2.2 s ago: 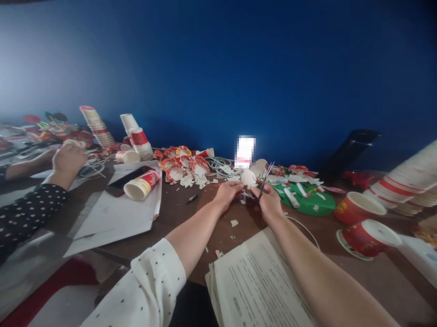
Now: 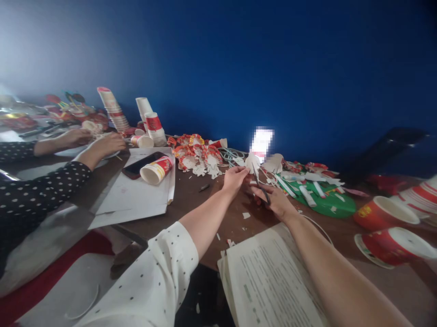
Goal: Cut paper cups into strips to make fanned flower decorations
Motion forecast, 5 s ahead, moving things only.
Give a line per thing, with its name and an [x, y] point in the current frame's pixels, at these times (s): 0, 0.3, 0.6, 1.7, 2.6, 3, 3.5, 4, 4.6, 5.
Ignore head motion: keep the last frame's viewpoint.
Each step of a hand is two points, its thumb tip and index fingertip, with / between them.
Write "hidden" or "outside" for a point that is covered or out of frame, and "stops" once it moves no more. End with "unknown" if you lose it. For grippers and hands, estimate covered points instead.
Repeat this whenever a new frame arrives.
black-handled scissors: [259, 183] [259, 183] [258, 183] [259, 183] [258, 182] [258, 183] [258, 183] [267, 179] [264, 181] [263, 181]
right hand: [252, 188]/[248, 188] [253, 187]/[252, 193] [252, 188]/[253, 195] [252, 187]/[257, 198] [252, 188]/[256, 198] [251, 188]/[255, 197] [251, 188]/[253, 195] [258, 182]/[258, 183] [254, 185]/[254, 184] [254, 185]/[254, 189]

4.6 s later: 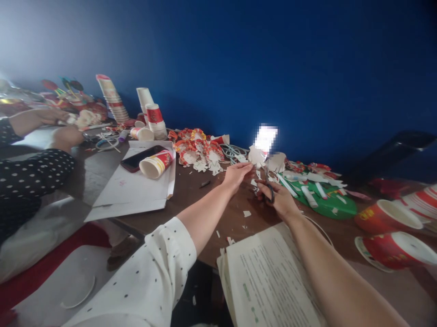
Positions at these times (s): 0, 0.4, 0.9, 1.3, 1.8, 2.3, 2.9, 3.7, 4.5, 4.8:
black-handled scissors: [266, 180] [265, 180] [266, 180] [266, 180] [264, 181] [287, 176] [273, 180] [258, 185] [263, 183] [263, 182]
white paper cup cutout: [256, 157] [258, 159] [259, 160] [259, 160] [254, 155] [273, 171] [256, 162] [254, 159] [265, 170] [265, 170]
left hand: [255, 164]/[254, 164] [257, 166]/[257, 166] [258, 166]/[257, 167] [257, 166]/[257, 166] [252, 164]/[253, 163] [267, 178]/[266, 179] [250, 164]/[249, 165] [248, 162]/[248, 164] [262, 170]/[258, 173] [261, 168]/[257, 171]
right hand: [257, 184]/[255, 183] [257, 183]/[256, 188] [257, 182]/[262, 195] [257, 182]/[262, 195] [255, 184]/[254, 183] [270, 178]/[275, 174] [262, 180]/[261, 178] [250, 190]/[250, 194] [257, 186]/[259, 194] [259, 186]/[260, 195]

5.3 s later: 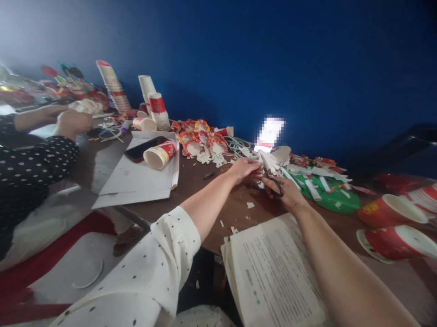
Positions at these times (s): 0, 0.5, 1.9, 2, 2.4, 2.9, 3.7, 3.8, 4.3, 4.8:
right hand: [261, 178]/[267, 190] [261, 178]/[267, 190] [260, 184]/[260, 185] [260, 184]/[260, 185] [260, 183]/[260, 186] [261, 182]/[262, 186] [260, 182]/[262, 186] [261, 180]/[266, 190] [261, 182]/[262, 189] [263, 180]/[261, 186]

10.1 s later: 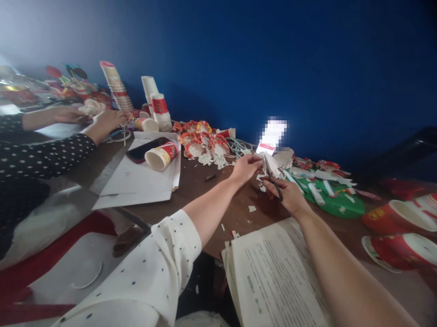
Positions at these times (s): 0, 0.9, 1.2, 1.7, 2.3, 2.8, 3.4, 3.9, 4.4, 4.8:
left hand: [264, 161]/[262, 161] [268, 165]/[264, 164] [268, 165]/[264, 165] [267, 164]/[265, 164] [267, 164]/[264, 164] [269, 165]/[264, 168] [268, 165]/[264, 168] [267, 167]/[265, 171] [273, 166]/[266, 170] [272, 168]/[265, 170]
right hand: [262, 181]/[261, 184] [265, 179]/[268, 191] [265, 179]/[269, 192] [265, 179]/[268, 192] [264, 179]/[269, 192] [263, 179]/[269, 195] [263, 180]/[271, 195] stops

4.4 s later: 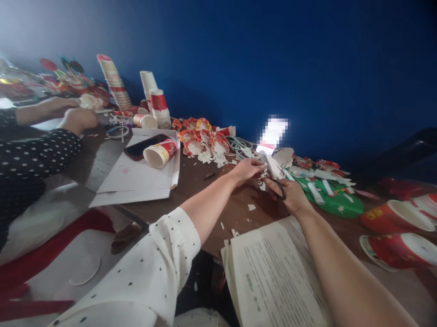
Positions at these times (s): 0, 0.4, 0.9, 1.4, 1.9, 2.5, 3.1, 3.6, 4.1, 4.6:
black-handled scissors: [272, 177] [271, 178] [270, 178] [268, 183] [292, 170] [293, 173] [292, 173] [303, 174] [300, 172] [297, 172]
white paper cup cutout: [273, 166] [272, 167] [271, 168] [253, 155] [278, 176] [280, 175] [278, 176] [285, 177] [282, 176] [276, 170]
left hand: [273, 165]/[266, 169] [272, 167]/[265, 169] [264, 168]/[263, 171] [247, 155]/[246, 158] [272, 177]/[269, 177] [276, 179]/[275, 175] [273, 175]/[272, 177] [269, 173]/[267, 176] [267, 172]/[270, 168] [271, 172]/[269, 173]
right hand: [265, 179]/[272, 196] [264, 180]/[273, 196] [262, 181]/[271, 196] [259, 186]/[258, 186] [274, 174]/[279, 169] [277, 172]/[281, 169] [277, 172]/[278, 169] [289, 172]/[292, 168] [285, 173]/[287, 166] [280, 172]/[284, 166]

